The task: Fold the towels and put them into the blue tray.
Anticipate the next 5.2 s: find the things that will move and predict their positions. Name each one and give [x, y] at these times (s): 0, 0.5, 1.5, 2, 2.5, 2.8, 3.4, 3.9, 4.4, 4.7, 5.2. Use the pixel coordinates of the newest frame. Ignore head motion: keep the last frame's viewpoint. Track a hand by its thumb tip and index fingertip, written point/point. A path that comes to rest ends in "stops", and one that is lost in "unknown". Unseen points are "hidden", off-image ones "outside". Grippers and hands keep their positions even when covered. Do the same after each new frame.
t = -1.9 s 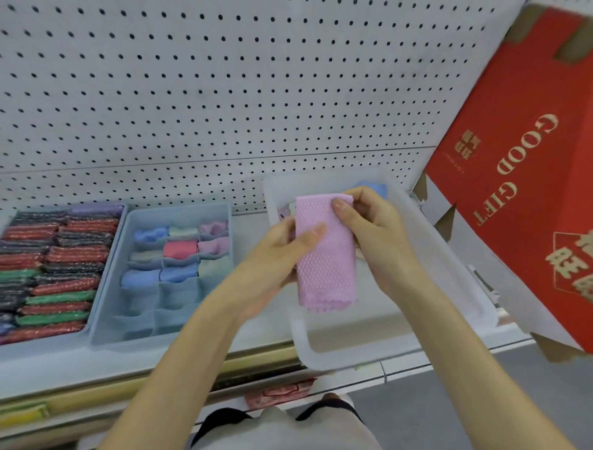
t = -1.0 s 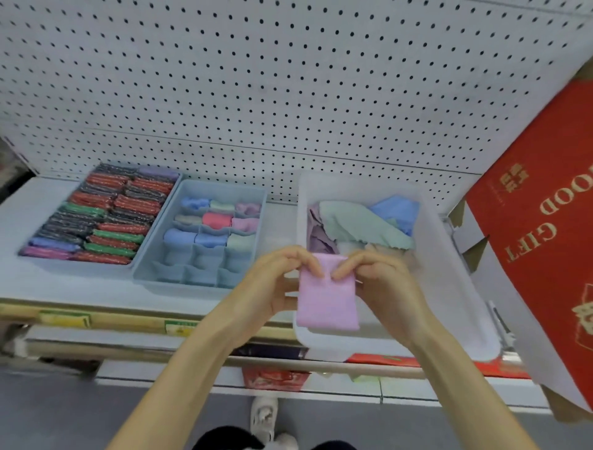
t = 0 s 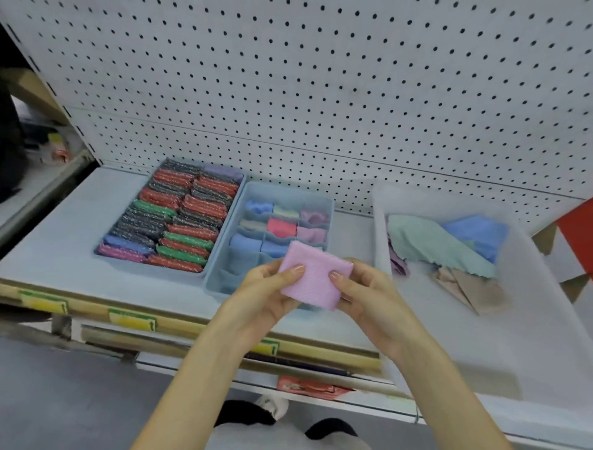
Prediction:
pink towel: [315, 276] [257, 240] [229, 268] [242, 251] [230, 266] [244, 264] stops
mint green towel: [435, 245] [435, 245] [435, 245] [435, 245] [435, 245] [435, 245] [435, 245] [428, 247] [425, 238] [506, 208] outside
left hand: [308, 266]/[309, 262] [248, 231]/[265, 226] [224, 257]/[227, 244] [191, 236]/[202, 244] [192, 241]/[212, 251] [241, 212]/[256, 224] [428, 253]/[431, 256] [442, 248]/[421, 248] [427, 239]/[417, 228] [518, 213]/[491, 161] outside
right hand: [329, 276]/[323, 269] [274, 238]/[285, 235] [231, 262]/[230, 255] [246, 247]/[244, 241] [230, 255]/[229, 257] [280, 227]/[272, 232] [472, 267]/[467, 265] [398, 226]/[399, 215] [422, 211]/[420, 208] [532, 171]/[538, 170] outside

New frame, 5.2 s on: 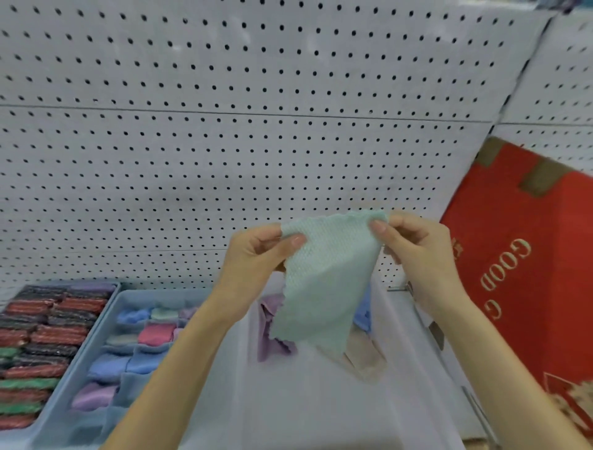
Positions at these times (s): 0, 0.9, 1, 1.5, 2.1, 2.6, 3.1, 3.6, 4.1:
mint green towel: [326, 276] [328, 298] [323, 286] [338, 273] [324, 256] [331, 323] [319, 324] [289, 360] [241, 381]
left hand: [301, 236]/[310, 231] [360, 211]/[356, 225] [375, 221]/[363, 221] [368, 269]/[371, 246] [347, 240]/[349, 232] [320, 306]/[313, 294] [318, 318]/[321, 295] [307, 354]/[312, 334] [257, 369]/[266, 370]
right hand: [372, 223]/[370, 229] [346, 212]/[351, 213] [332, 213]/[347, 213] [339, 193]/[353, 191] [326, 264]/[327, 288] [324, 304]/[331, 300] [327, 317]/[328, 298] [303, 308]/[297, 321] [243, 392]/[244, 383]

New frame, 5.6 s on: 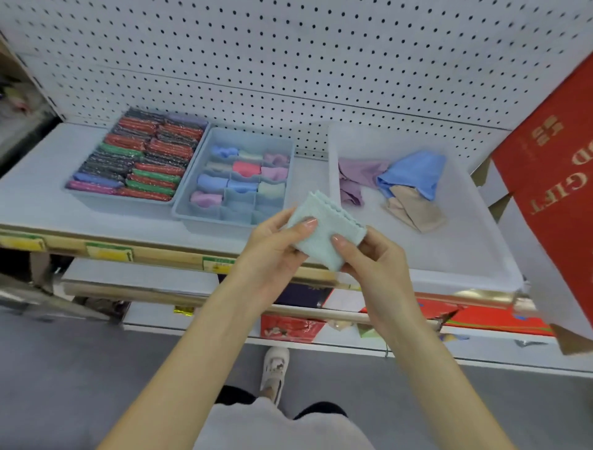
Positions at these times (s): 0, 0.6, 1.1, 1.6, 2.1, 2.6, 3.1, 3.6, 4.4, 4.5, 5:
mint green towel: [324, 230] [309, 281] [232, 226] [214, 201] [224, 201] [234, 202] [230, 201] [239, 200] stops
beige towel: [414, 208] [414, 208] [414, 208] [414, 208] [414, 208] [414, 208] [414, 208] [399, 198] [386, 220] [392, 216] [399, 202]
left hand: [315, 221]/[320, 212] [294, 283]/[315, 270] [225, 224]/[228, 211] [203, 191]/[205, 177] [214, 193]/[215, 188] [184, 172]/[201, 193] [186, 178]/[203, 195] [343, 151]/[349, 168] [389, 166]/[386, 173] [418, 172]/[404, 179] [434, 160]/[444, 155]
right hand: [334, 239]/[331, 228] [340, 261]/[317, 276] [249, 208]/[237, 213] [209, 200]/[204, 189] [218, 202]/[221, 195] [247, 213]/[242, 204] [229, 192]/[233, 206] [386, 178]/[384, 177] [413, 204]/[423, 189] [415, 199]/[431, 175] [443, 162]/[448, 151]

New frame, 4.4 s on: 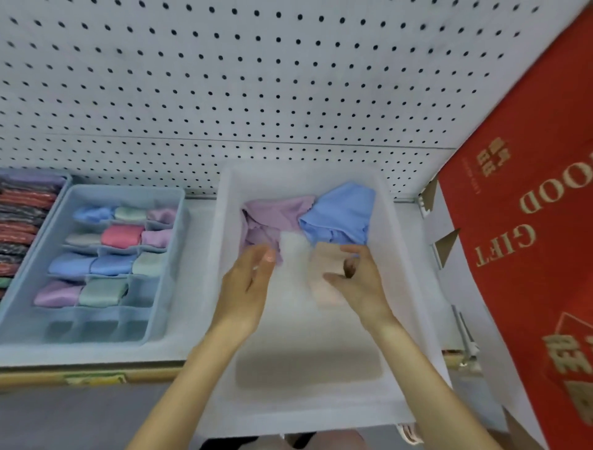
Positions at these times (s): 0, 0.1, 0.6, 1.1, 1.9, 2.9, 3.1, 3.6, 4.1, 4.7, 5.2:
beige towel: [317, 267] [313, 275] [309, 270] [319, 274] [344, 303] [354, 280] [337, 257] [340, 223] [350, 201] [388, 271] [363, 201]
left hand: [272, 249]/[276, 250] [309, 257]/[301, 256] [314, 258]/[324, 252] [314, 249]/[300, 245] [309, 293]/[297, 256] [339, 278]/[318, 284] [344, 247]/[319, 245] [355, 174]/[350, 161] [335, 169]/[340, 157] unknown
right hand: [326, 273]/[339, 249] [314, 286]/[332, 252] [322, 267]/[330, 246] [324, 242]/[342, 245] [388, 262]/[399, 253] [438, 271]/[448, 275] [429, 262]/[444, 234] [462, 217]/[469, 188] [433, 169]/[443, 171] unknown

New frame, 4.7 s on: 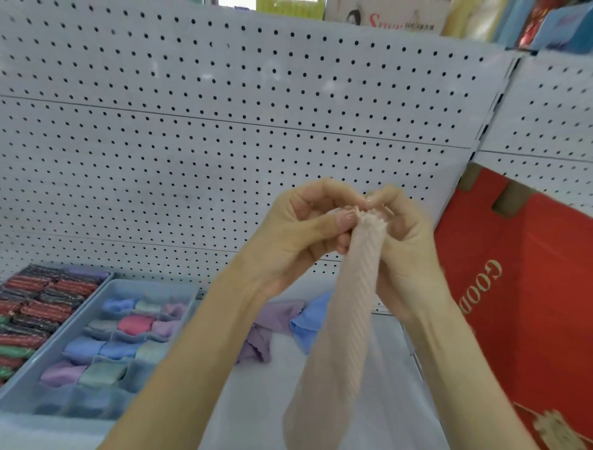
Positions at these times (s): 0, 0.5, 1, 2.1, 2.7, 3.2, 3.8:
beige towel: [341, 334] [330, 295] [321, 338] [319, 362] [309, 357] [309, 370] [275, 366]
left hand: [369, 218]/[367, 207] [313, 219]/[361, 237] [320, 280]/[346, 281] [313, 347]/[318, 331] [318, 353]/[315, 334] [309, 371]/[310, 353] [272, 377]/[277, 350]
right hand: [338, 239]/[363, 217] [341, 217]/[355, 225] [351, 262]/[332, 290] [326, 349]/[330, 334] [319, 353]/[314, 354] [318, 368]/[316, 357] [279, 377]/[278, 354]

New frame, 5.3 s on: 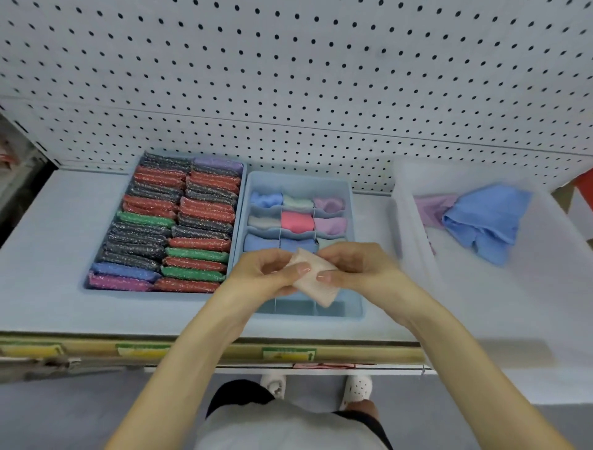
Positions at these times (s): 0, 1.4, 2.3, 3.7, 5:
beige towel: [313, 277] [326, 276] [315, 275] [315, 275] hidden
purple towel: [433, 211] [433, 211] [433, 211] outside outside
left hand: [305, 268]/[308, 261] [291, 270]/[292, 278] [400, 237]/[399, 233] outside outside
right hand: [319, 277]/[311, 263] [335, 271]/[329, 272] [447, 234]/[444, 230] outside outside

